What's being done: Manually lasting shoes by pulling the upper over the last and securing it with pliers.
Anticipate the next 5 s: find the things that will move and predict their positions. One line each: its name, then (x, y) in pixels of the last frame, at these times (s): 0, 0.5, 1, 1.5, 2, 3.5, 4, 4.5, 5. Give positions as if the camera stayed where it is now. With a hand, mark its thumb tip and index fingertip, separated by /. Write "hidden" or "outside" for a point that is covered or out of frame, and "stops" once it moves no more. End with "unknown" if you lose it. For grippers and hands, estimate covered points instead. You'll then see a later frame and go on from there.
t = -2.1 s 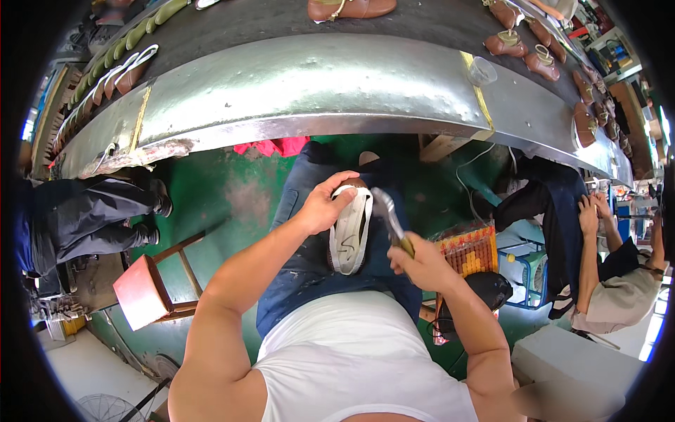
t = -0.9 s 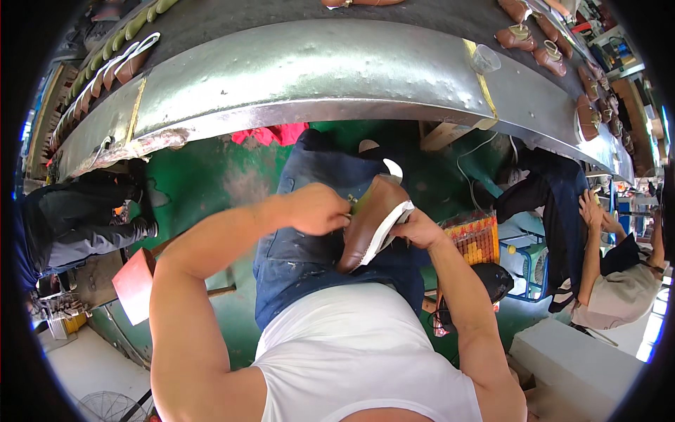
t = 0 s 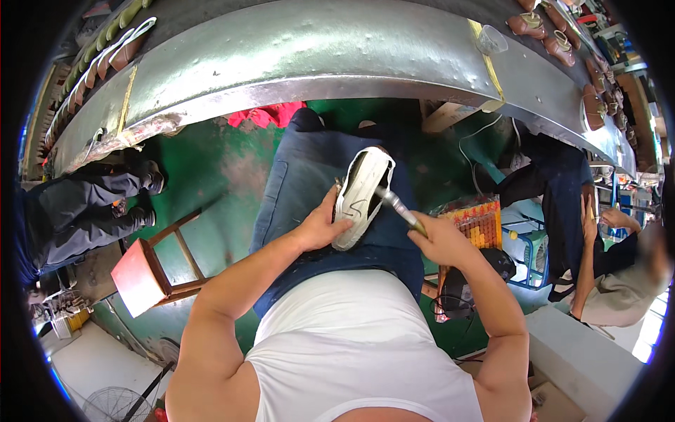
metal lasting pliers: (402, 210) (372, 215) (384, 196) (396, 168) (421, 194) (397, 211) (376, 200) (409, 201) (395, 220)
left hand: (350, 224)/(340, 186) (332, 184)/(351, 186) (343, 190)/(342, 177) (360, 206)/(368, 176) (338, 222)/(330, 172) (364, 201)/(354, 206) (353, 177)/(358, 174) (368, 180)/(362, 175) (373, 187)/(364, 178)
right hand: (411, 232)/(413, 214) (395, 230)/(395, 222) (400, 217)/(402, 197) (401, 197)/(406, 192) (420, 206)/(413, 216) (407, 227)/(409, 232) (380, 219)/(389, 221) (411, 211)/(408, 220) (404, 235)/(410, 230)

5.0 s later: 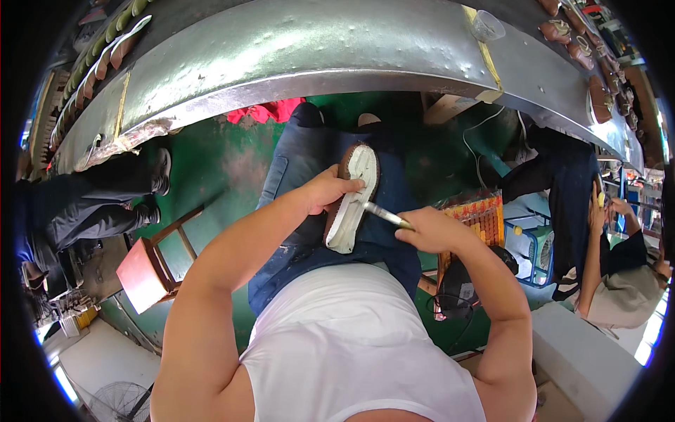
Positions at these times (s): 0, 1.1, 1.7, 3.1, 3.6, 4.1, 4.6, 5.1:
metal lasting pliers: (388, 216) (382, 200) (440, 171) (544, 88) (533, 70) (500, 102) (373, 149) (337, 154)
brown leather shoe on last: (351, 197) (367, 193) (340, 198) outside stops
brown leather shoe on last: hidden hidden outside outside (259, 6) (249, 41) (344, 193) (350, 197)
brown leather shoe on last: hidden hidden outside outside outside (209, 25) stops
left hand: (366, 183)/(358, 174) (363, 214)/(339, 173) (305, 228)/(323, 199) outside (230, 6)/(209, 12) (285, 13)/outside (348, 174)/(342, 130) (358, 177)/(361, 153)
right hand: (397, 232)/(405, 227) (387, 216)/(400, 219) (440, 190)/(440, 192) (543, 95)/(555, 98) (530, 76)/(544, 82) (491, 108)/(492, 107) (353, 185)/(373, 158) (365, 161)/(363, 147)

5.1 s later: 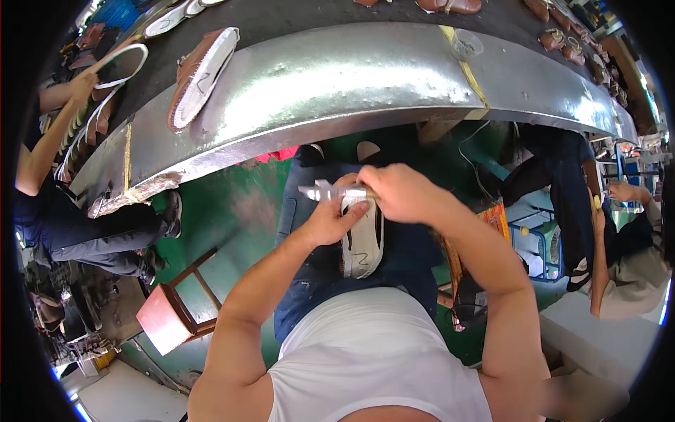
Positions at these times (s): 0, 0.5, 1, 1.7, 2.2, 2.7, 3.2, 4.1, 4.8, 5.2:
metal lasting pliers: (343, 192) (394, 225) (391, 221) (391, 224) (385, 219) (397, 199) (403, 208) (379, 251) (386, 219) (431, 217)
brown leather shoe on last: (361, 232) (353, 231) (359, 233) (358, 233) (359, 232) (365, 229) (370, 233) (366, 225) (375, 223) (366, 219)
left hand: (365, 210)/(364, 186) (354, 220)/(351, 175) (360, 219)/(359, 175) (355, 205)/(352, 178) (357, 204)/(361, 182) (359, 214)/(353, 190) (353, 252)/(359, 207) (341, 227)/(341, 216) (366, 257)/(373, 224) (339, 244)/(331, 203)
right hand: (369, 195)/(366, 183) (398, 252)/(397, 243) (390, 242)/(385, 241) (389, 243)/(389, 246) (392, 237)/(403, 233) (388, 217)/(402, 215) (395, 239)/(404, 219) (401, 263)/(398, 254) (392, 231)/(405, 228) (424, 244)/(422, 227)

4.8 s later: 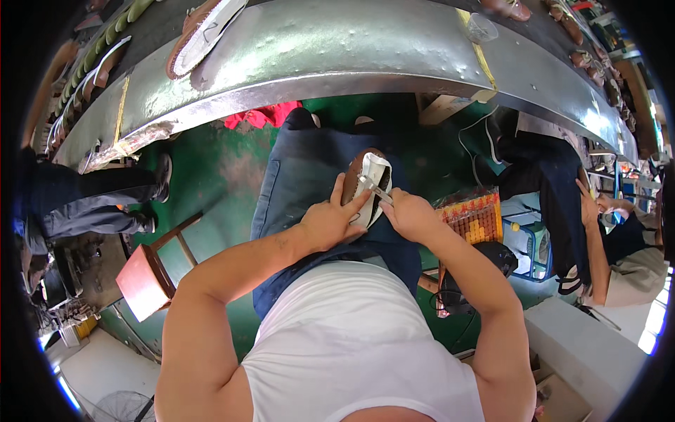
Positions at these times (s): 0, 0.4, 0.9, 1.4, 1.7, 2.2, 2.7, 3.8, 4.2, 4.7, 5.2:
metal lasting pliers: (378, 191) (424, 193) (386, 212) (367, 198) (370, 203) (387, 213) (369, 186) (357, 225) (378, 239) (372, 208) (398, 214)
brown leather shoe on last: (366, 192) (357, 182) (346, 197) (350, 200) (348, 198) (355, 201) (354, 201) (349, 201) (360, 206) (355, 205) (346, 195)
left hand: (354, 229)/(363, 195) (327, 210)/(322, 166) (335, 196)/(334, 182) (331, 182)/(345, 174) (342, 180)/(349, 168) (353, 191)/(364, 173) (358, 196)/(348, 174) (355, 190)/(352, 177) (355, 212)/(349, 179) (349, 246)/(336, 195) (356, 159)/(361, 163)
right hand: (382, 204)/(397, 203) (415, 220)/(414, 204) (393, 241)/(396, 234) (380, 218)/(390, 214) (369, 224)/(375, 227) (389, 224)/(384, 235) (377, 194)/(387, 201) (370, 239)/(376, 232) (384, 251)/(397, 250) (377, 223)/(390, 224) (400, 218)/(393, 228)

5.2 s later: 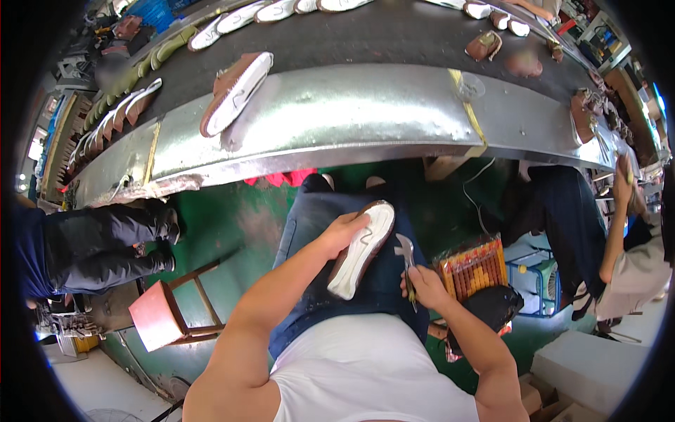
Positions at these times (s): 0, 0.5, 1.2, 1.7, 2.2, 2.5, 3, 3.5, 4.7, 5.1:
metal lasting pliers: (408, 266) (406, 260) (404, 258) (407, 244) (376, 248) (376, 236) (378, 239) (395, 215) (387, 262) (379, 258)
brown leather shoe on last: (361, 249) (328, 18) (346, 39) stops
brown leather shoe on last: (236, 94) (233, 97) (229, 102) (343, 244) (349, 250) (351, 249) (353, 247) (358, 248) (378, 247) (369, 249)
left hand: (369, 216)/(374, 220) (354, 30)/(344, 16) (258, 64)/(245, 61) (341, 219)/(336, 193) (341, 219)/(342, 199) (347, 214)/(346, 197) (342, 232)/(352, 198) (361, 220)/(360, 197) (368, 277)/(361, 238) (341, 236)/(369, 237)
right hand: (409, 269)/(403, 278) (410, 261)/(400, 275) (409, 256)/(398, 271) (401, 262)/(399, 259) (377, 271)/(371, 266) (376, 257)/(374, 259) (385, 255)/(389, 250) (393, 236)/(394, 232) (406, 273)/(402, 254) (395, 278)/(403, 271)

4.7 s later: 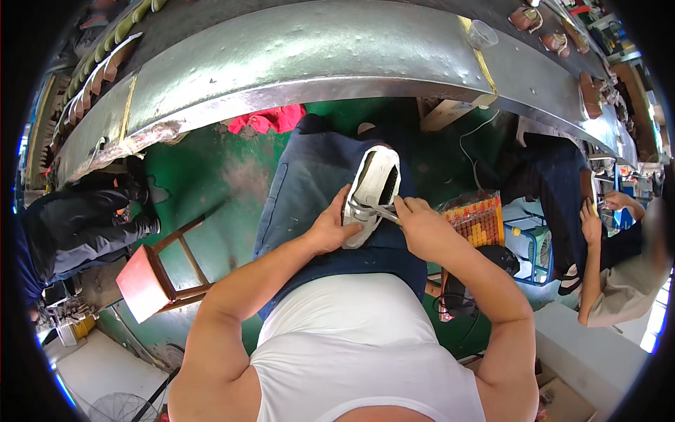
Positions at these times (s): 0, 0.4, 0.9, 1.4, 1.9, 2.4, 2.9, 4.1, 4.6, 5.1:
metal lasting pliers: (382, 212) (372, 208) (385, 196) (398, 182) (389, 179) (421, 191) (390, 206) (400, 169) (372, 222) (386, 234)
brown leather shoe on last: (370, 196) (362, 198) (367, 188) (363, 189) (365, 193) (347, 154) (367, 193) (360, 197) (358, 198) (363, 199)
left hand: (360, 229)/(352, 186) (331, 183)/(361, 185) (338, 177)/(347, 178) (358, 192)/(360, 165) (355, 213)/(338, 181) (350, 141)/(335, 109) (350, 195)/(347, 185) (369, 180)/(361, 173) (368, 181)/(363, 176) (362, 209)/(348, 172)
right hand: (402, 226)/(398, 204) (390, 231)/(399, 223) (397, 215)/(401, 201) (402, 203)/(412, 206) (388, 200)/(397, 205) (411, 205)/(413, 207) (398, 228)/(401, 221) (399, 188)/(401, 202) (395, 235)/(395, 221) (402, 249)/(408, 245)

